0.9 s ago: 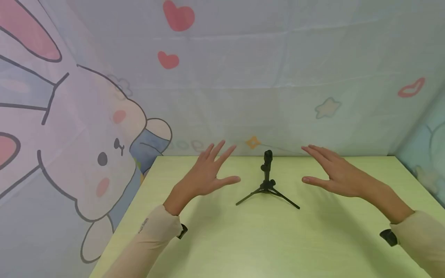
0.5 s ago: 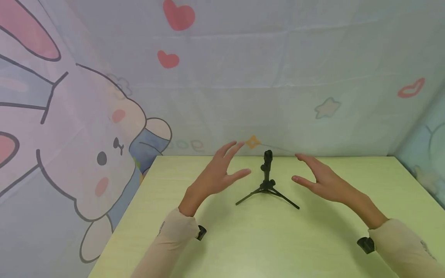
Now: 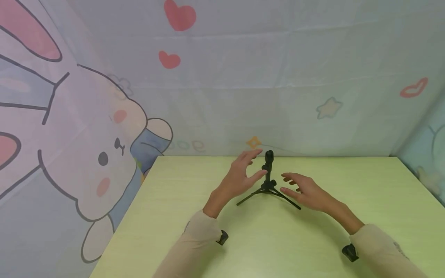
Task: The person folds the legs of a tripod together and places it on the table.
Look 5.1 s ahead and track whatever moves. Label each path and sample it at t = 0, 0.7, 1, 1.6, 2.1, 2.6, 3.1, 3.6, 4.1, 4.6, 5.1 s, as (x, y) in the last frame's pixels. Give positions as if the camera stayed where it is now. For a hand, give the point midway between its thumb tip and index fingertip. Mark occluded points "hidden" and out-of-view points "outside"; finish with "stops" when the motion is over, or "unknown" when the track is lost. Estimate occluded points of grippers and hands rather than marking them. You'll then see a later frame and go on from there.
left hand: (260, 160) (267, 158) (268, 158) (268, 158) (269, 158) (270, 159) (271, 159) (269, 159) stops
right hand: (276, 179) (274, 192) (273, 192) (273, 191) (273, 188) (272, 183) (273, 188) (270, 183) stops

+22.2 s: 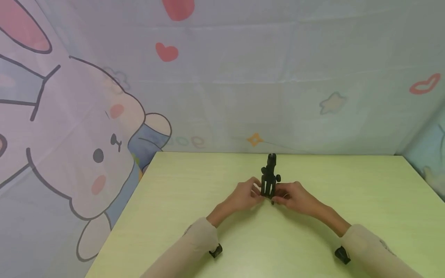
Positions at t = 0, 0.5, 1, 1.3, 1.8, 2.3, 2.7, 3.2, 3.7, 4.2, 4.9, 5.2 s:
left hand: (259, 190) (259, 198) (257, 194) (257, 196) (256, 195) (257, 195) (256, 195) (258, 193) (262, 192) (262, 191) (265, 159) (272, 162)

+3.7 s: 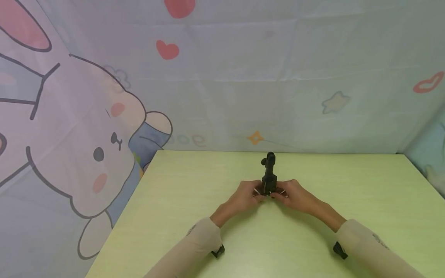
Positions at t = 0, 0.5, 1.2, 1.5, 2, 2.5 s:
left hand: (262, 190) (262, 190) (266, 158) (272, 161) (267, 163) (248, 166)

